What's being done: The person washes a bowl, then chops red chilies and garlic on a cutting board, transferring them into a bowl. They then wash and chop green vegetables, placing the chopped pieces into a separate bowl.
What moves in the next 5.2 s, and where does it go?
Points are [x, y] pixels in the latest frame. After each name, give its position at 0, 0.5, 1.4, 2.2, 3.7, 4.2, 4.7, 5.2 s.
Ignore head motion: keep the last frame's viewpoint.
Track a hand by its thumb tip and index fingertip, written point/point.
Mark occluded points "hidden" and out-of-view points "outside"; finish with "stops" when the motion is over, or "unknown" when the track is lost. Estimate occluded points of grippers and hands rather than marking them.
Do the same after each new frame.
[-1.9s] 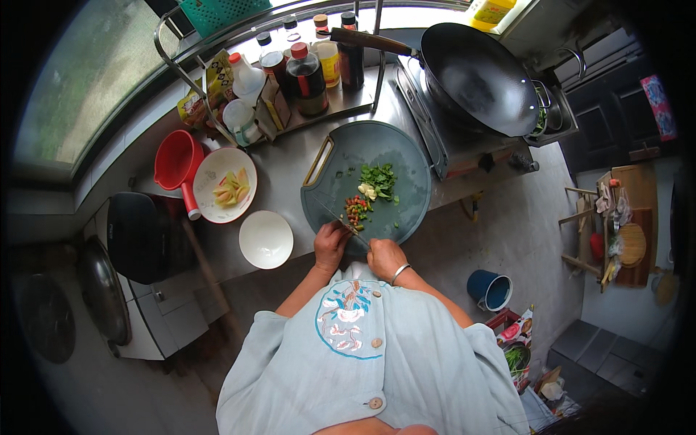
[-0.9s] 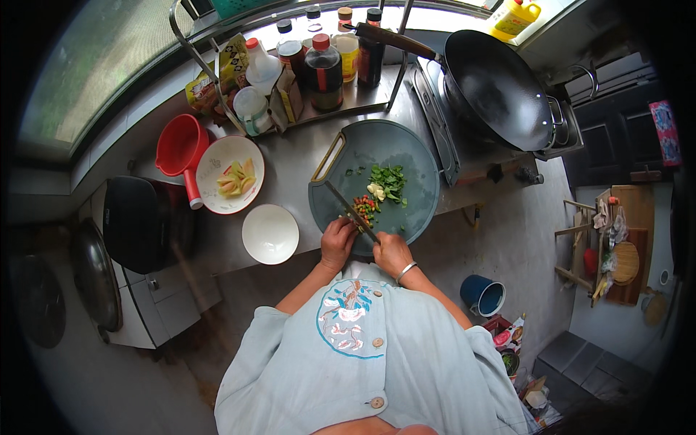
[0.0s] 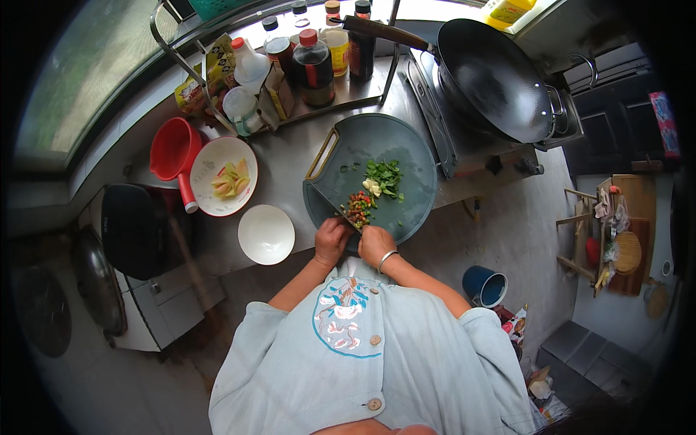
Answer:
cleaver with wooden handle: [334, 207] [337, 194] [333, 206] [339, 211] [337, 212] [382, 198] [363, 231] [368, 205]
left hand: [350, 231]/[349, 228] [348, 233]/[349, 229] [348, 236]/[351, 231] [347, 234]/[349, 229] [346, 236]/[349, 231] [342, 233]/[339, 224] [321, 223]/[322, 218] [315, 208]/[341, 206]
right hand: [365, 239]/[367, 241] [365, 230]/[367, 231] [364, 238]/[366, 239] [370, 245]/[373, 246] [366, 242]/[369, 242] [392, 238]/[395, 242] [402, 253]/[402, 243] [380, 244]/[383, 248]

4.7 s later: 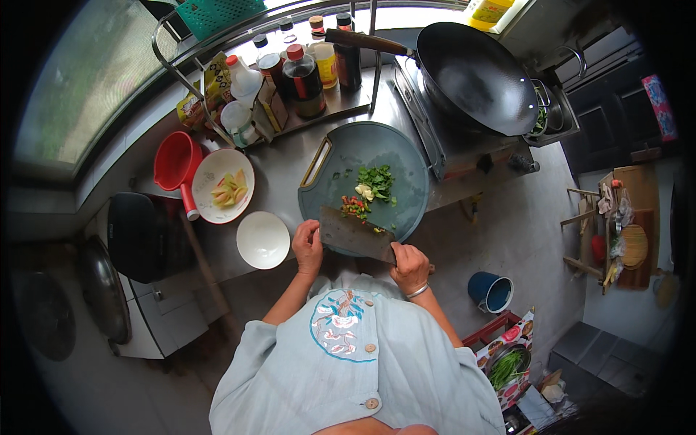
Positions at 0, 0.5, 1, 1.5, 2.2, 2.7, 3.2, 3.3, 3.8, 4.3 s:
cleaver with wooden handle: [357, 235] [361, 210] [379, 208] [404, 220] [395, 232] [391, 233] [389, 231] [388, 230] [350, 209] [341, 203]
left hand: [317, 230]/[318, 225] [310, 215]/[335, 213] [330, 208]/[354, 211] [353, 206]/[358, 198] [348, 191]/[348, 184] [347, 188]/[346, 186] [354, 216]/[351, 206] [354, 220]/[351, 211] [362, 225]/[361, 212] [362, 225]/[360, 212]
right hand: [396, 256]/[395, 245] [375, 247]/[378, 252] [383, 242]/[386, 245] [401, 254]/[403, 259] [403, 268]/[409, 270] [401, 271]/[411, 273] [404, 270]/[411, 271] [405, 267]/[411, 268] [387, 229]/[390, 230] [384, 223]/[387, 223]

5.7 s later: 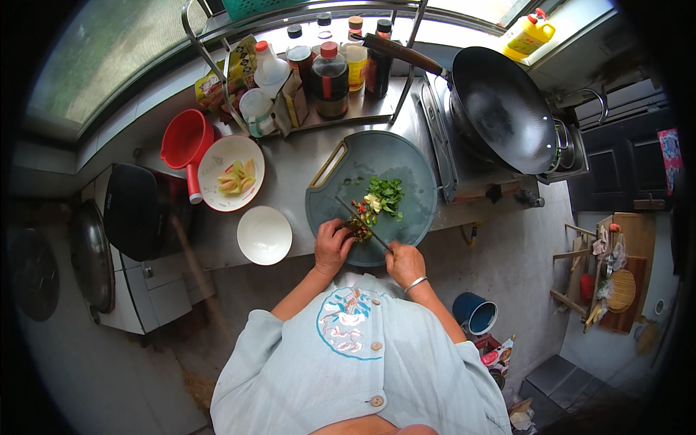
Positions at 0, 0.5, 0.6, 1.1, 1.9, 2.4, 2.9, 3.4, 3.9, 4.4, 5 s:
cleaver with wooden handle: [361, 222] [379, 223] [372, 221] [369, 223] [354, 233] [358, 233] [365, 228] [359, 229] [353, 220] [360, 223] [357, 225]
left hand: [351, 240]/[348, 231] [362, 245]/[354, 221] [358, 245]/[352, 222] [356, 243]/[354, 232] [326, 226]/[329, 226] [330, 228]/[332, 228] [338, 227]/[339, 225] [331, 224]/[332, 223] [323, 218]/[327, 217] [331, 221]/[333, 220] [333, 226]/[333, 226]
right hand: [388, 251]/[392, 251] [395, 259]/[399, 261] [391, 257]/[395, 257] [392, 255]/[396, 255] [387, 237]/[388, 237] [391, 236]/[391, 237] [396, 234]/[396, 232] [390, 234]/[391, 234] [384, 218]/[385, 223] [391, 224]/[391, 226] [390, 223]/[389, 223]

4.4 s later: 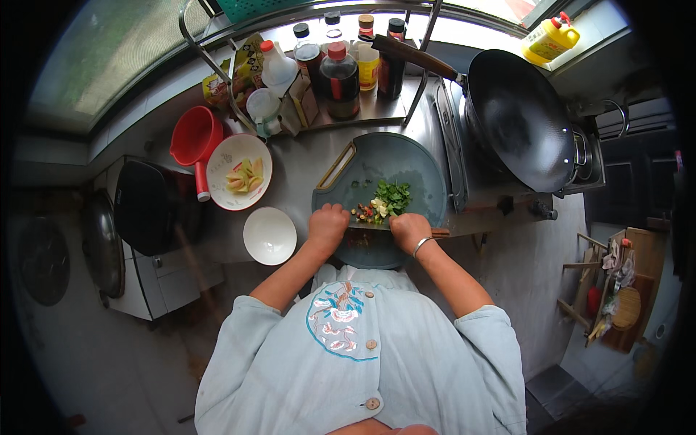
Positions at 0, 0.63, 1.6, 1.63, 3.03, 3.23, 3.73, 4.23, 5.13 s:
cleaver with wooden handle: [367, 226] [364, 228] [368, 227] [369, 226] [372, 228] [373, 229] [365, 243] stops
left hand: [337, 222]/[340, 221] [339, 228]/[340, 228] [341, 229]/[343, 228] [343, 228]/[344, 226] [346, 222]/[345, 222] [345, 220]/[346, 219] [336, 236]/[338, 237] stops
right hand: [398, 228]/[398, 231] [398, 227]/[397, 228] [400, 226]/[399, 226] [401, 226]/[400, 226] [401, 231]/[401, 229] [403, 228]/[403, 226] [396, 245]/[397, 246] [395, 245]/[395, 246] [397, 236]/[397, 237]

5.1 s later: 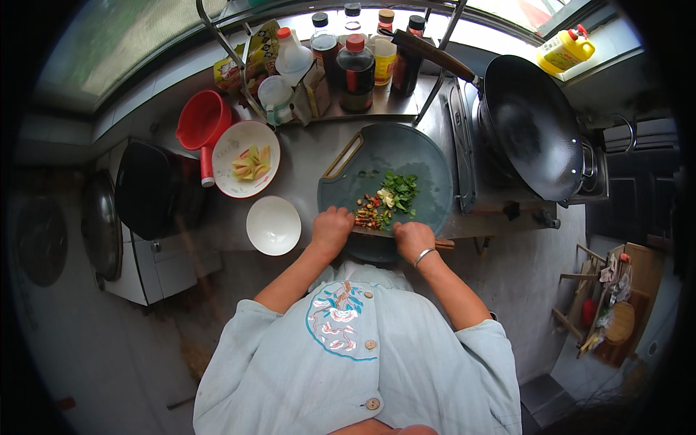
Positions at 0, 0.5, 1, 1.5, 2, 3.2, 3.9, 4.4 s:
cleaver with wooden handle: [370, 233] [376, 229] [369, 224] [369, 221] [379, 223] [374, 223] [386, 200] [401, 205]
left hand: [344, 225]/[345, 225] [352, 222]/[352, 222] [341, 216]/[345, 214] [341, 214]/[344, 213] [353, 216]/[355, 214] [345, 217]/[348, 217] [350, 246]/[342, 230] [360, 241]/[359, 235]

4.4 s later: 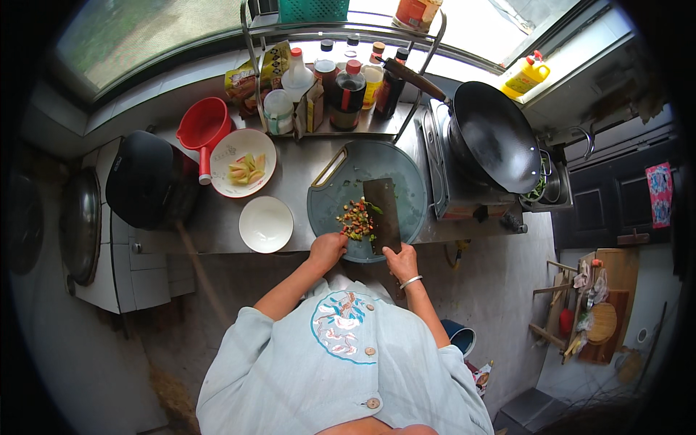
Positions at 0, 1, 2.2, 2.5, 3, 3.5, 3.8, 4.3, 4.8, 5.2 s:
cleaver with wooden handle: [382, 214] [399, 224] [385, 229] [387, 244] [381, 256] [364, 248] [372, 248] [345, 232] [296, 232] [342, 226]
pile of chopped red and green chilies: [357, 220] [356, 212] [357, 213] [359, 227] [357, 224] [361, 225] [373, 231] [333, 216] hidden hidden
left hand: [344, 250]/[343, 243] [375, 247]/[377, 225] [350, 207]/[377, 218] [349, 206]/[364, 209] [365, 238]/[358, 208] [374, 237]/[369, 211] [380, 241]/[375, 220] [355, 230]/[341, 205] [279, 213]/[270, 212] [280, 220]/[272, 219]
right hand: [384, 247]/[388, 249] [387, 254]/[389, 259] [377, 258]/[380, 267] [380, 273]/[384, 279] [372, 282]/[374, 288] [352, 272]/[356, 278] [356, 276]/[360, 282] [347, 274]/[352, 276] [317, 267]/[321, 266] [356, 262]/[361, 264]

